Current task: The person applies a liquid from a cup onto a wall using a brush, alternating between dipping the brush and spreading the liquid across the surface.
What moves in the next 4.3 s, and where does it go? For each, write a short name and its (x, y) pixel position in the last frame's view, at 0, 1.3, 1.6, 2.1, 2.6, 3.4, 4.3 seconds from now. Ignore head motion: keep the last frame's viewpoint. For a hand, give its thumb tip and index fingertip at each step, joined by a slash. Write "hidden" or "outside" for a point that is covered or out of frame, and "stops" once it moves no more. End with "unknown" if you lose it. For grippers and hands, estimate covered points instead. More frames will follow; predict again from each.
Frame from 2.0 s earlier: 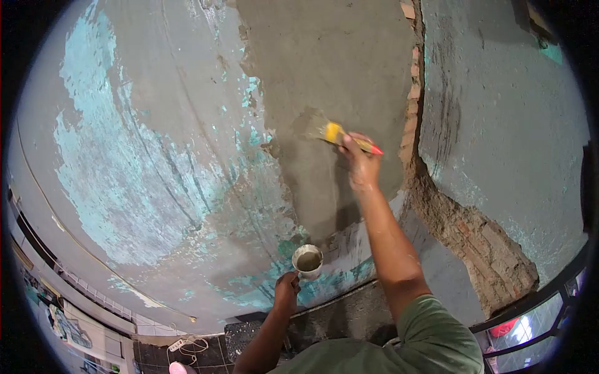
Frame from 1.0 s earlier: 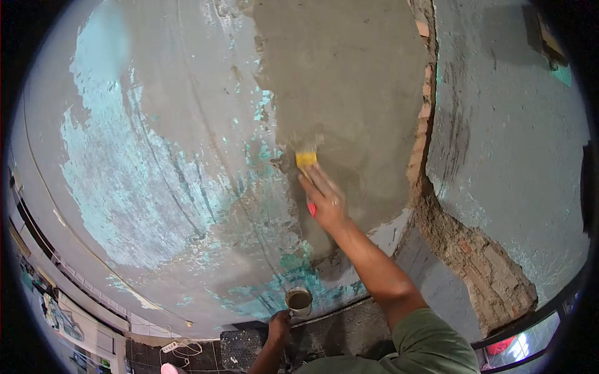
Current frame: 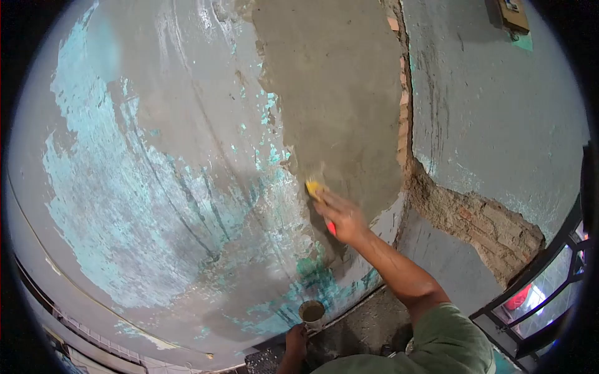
yellow paintbrush with red tip: (317, 195) (358, 205) (359, 275) (385, 113) (382, 105) (383, 158) (379, 146)
white cup with handle: (313, 314) (328, 314) (346, 296) (354, 254) (332, 289) (308, 313) (305, 320)
left hand: (303, 326)/(305, 329) (319, 325)/(322, 329) (333, 307)/(332, 314) (340, 267)/(340, 275) (319, 300)/(319, 306) (294, 323)/(297, 328) (292, 330)/(294, 332)
right hand: (326, 215)/(318, 205) (363, 217)/(361, 210) (357, 277)/(360, 273) (391, 113)/(389, 111) (395, 108)/(393, 107) (387, 157)/(389, 157) (380, 149)/(383, 146)

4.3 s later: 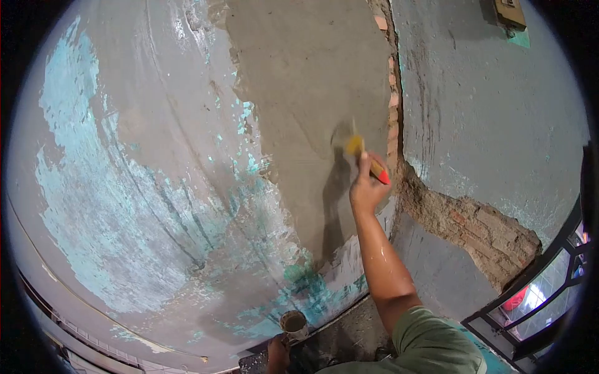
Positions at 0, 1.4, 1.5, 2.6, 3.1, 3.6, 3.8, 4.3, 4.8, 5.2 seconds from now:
yellow paintbrush with red tip: (362, 152) (338, 181) (348, 214) (384, 172) (349, 283) (400, 241) (399, 252) (409, 119) (407, 138) (399, 161)
white cup with handle: (295, 325) (318, 327) (318, 326) (317, 301) (340, 294) (362, 273) (368, 265) (363, 260) (337, 295) (331, 302)
left hand: (282, 335)/(284, 337) (308, 339)/(313, 340) (313, 340)/(313, 341) (306, 313)/(304, 320) (331, 304)/(329, 312) (349, 283)/(345, 293) (356, 275)/(353, 285) (349, 272)/(348, 281) (324, 306)/(325, 311) (321, 312)/(325, 313)
right hand: (363, 156)/(367, 153) (352, 200)/(341, 189) (357, 226)/(347, 215) (391, 172)/(389, 169) (350, 284)/(353, 281) (406, 237)/(406, 237) (412, 243)/(409, 245) (427, 127)/(421, 124) (416, 145)/(413, 144) (407, 157)/(402, 158)

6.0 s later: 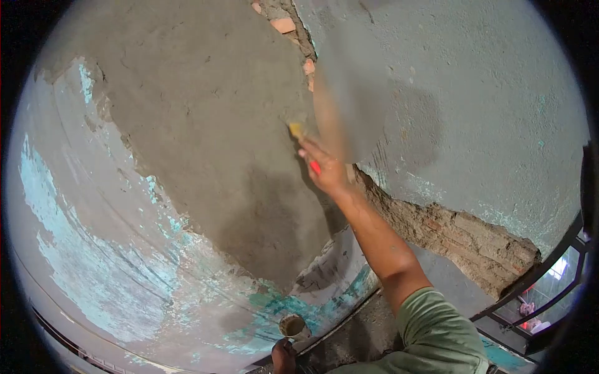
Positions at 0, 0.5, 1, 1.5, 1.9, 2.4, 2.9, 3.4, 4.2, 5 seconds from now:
yellow paintbrush with red tip: (300, 139) (302, 154) (304, 149) (303, 137) (333, 215) (311, 254) (267, 326) (300, 315) (318, 251) (280, 262)
white cup with handle: (295, 328) (297, 331) (301, 333) (295, 338) (297, 339) (284, 342) (276, 329) (278, 321) (264, 329) (273, 344)
left hand: (284, 339)/(286, 343) (285, 337)/(287, 342) (293, 349)/(292, 344) (284, 348)/(285, 353) (287, 352)/(286, 357) (278, 354)/(278, 351) (266, 336)/(265, 344) (266, 327)/(263, 334) (253, 339)/(252, 346) (265, 354)/(265, 358)
right hand: (306, 160)/(305, 146) (306, 169)/(303, 157) (320, 150)/(315, 148) (319, 143)/(317, 142) (336, 213)/(336, 212) (315, 252)/(315, 252) (266, 326)/(271, 322) (309, 309)/(310, 311) (319, 250)/(322, 248) (282, 266)/(285, 263)

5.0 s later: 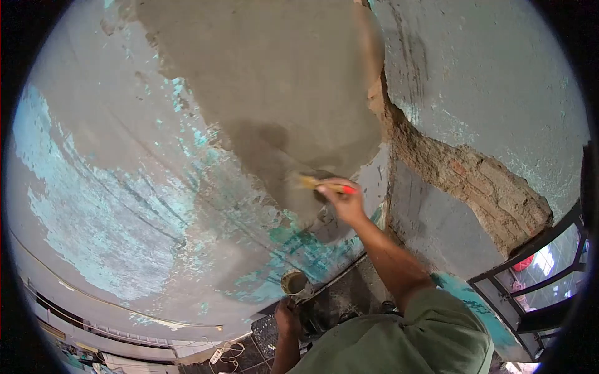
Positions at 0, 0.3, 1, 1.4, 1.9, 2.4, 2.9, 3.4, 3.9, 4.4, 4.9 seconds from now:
yellow paintbrush with red tip: (320, 184) (353, 143) (311, 173) (388, 111) (356, 128) (376, 122) (376, 186) (383, 201) (399, 170) (390, 100) (386, 115)
white cup with handle: (297, 285) (301, 290) (308, 291) (301, 292) (310, 281) (317, 275) (330, 257) (351, 232) (354, 221) (327, 255) (321, 269)
left hand: (288, 298)/(288, 302) (292, 303)/(294, 305) (300, 306)/(302, 309) (293, 306)/(295, 310) (299, 294)/(301, 298) (305, 287)/(307, 291) (318, 269)/(319, 278) (337, 243)/(335, 251) (339, 231)/(336, 242) (315, 269)/(315, 274) (310, 281)/(311, 287)
right hand: (322, 189)/(324, 185) (355, 145)/(356, 141) (315, 183)/(314, 173) (390, 112)/(390, 111) (361, 130)/(358, 129) (384, 123)/(381, 123) (381, 181)/(379, 183) (388, 199)/(389, 202) (410, 166)/(408, 169) (396, 98)/(395, 101) (391, 118)/(390, 118)

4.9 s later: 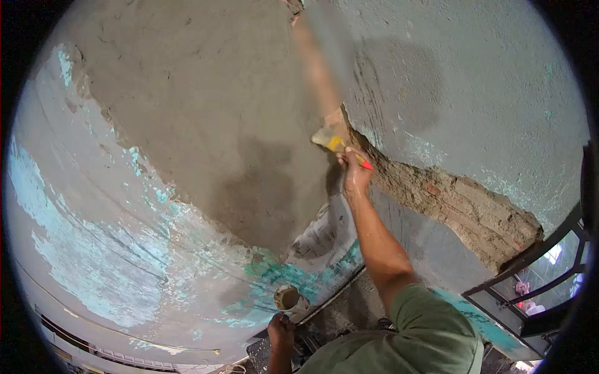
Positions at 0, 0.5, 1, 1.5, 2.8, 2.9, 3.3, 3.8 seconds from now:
yellow paintbrush with red tip: (342, 148) (335, 139) (343, 164) (323, 188) (264, 228) (282, 224) (305, 225) (296, 246)
white cup with handle: (291, 301) (290, 307) (288, 314) (286, 312) (260, 323) (259, 324) (260, 325) (265, 324)
left hand: (280, 313)/(281, 318) (281, 322)/(283, 323) (277, 327)/(280, 329) (273, 326)/(278, 325) (248, 332)/(252, 331) (248, 332)/(252, 330) (246, 334)/(249, 336) (251, 332)/(252, 335)
right hand: (346, 150)/(347, 150) (342, 142)/(339, 141) (341, 169)/(346, 160) (318, 199)/(323, 187) (273, 233)/(270, 229) (292, 225)/(288, 222) (303, 234)/(308, 225) (301, 247)/(298, 245)

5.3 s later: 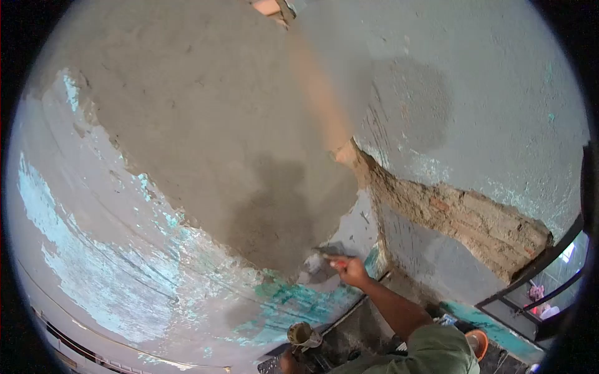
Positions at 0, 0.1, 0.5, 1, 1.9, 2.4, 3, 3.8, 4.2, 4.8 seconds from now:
yellow paintbrush with red tip: (325, 258) (341, 225) (380, 228) (335, 182) (322, 269) (363, 260) (250, 77) (269, 63) (307, 69) (223, 81)
white cup with handle: (303, 337) (303, 335) (300, 338) (304, 324) (329, 291) (330, 285) (306, 305) (301, 321) (299, 327) (294, 329)
left hand: (292, 347)/(298, 347) (290, 347)/(293, 350) (292, 349)/(294, 345) (294, 335)/(295, 340) (317, 298)/(315, 309) (317, 291)/(316, 302) (297, 316)/(299, 321) (293, 332)/(293, 337) (287, 336)/(293, 340) (283, 340)/(288, 339)
right hand: (337, 260)/(336, 255) (349, 228)/(346, 224) (382, 217)/(379, 218) (347, 180)/(344, 180) (324, 265)/(334, 261) (379, 247)/(375, 252) (268, 92)/(261, 77) (287, 70)/(285, 70) (313, 73)/(316, 72) (237, 97)/(231, 83)

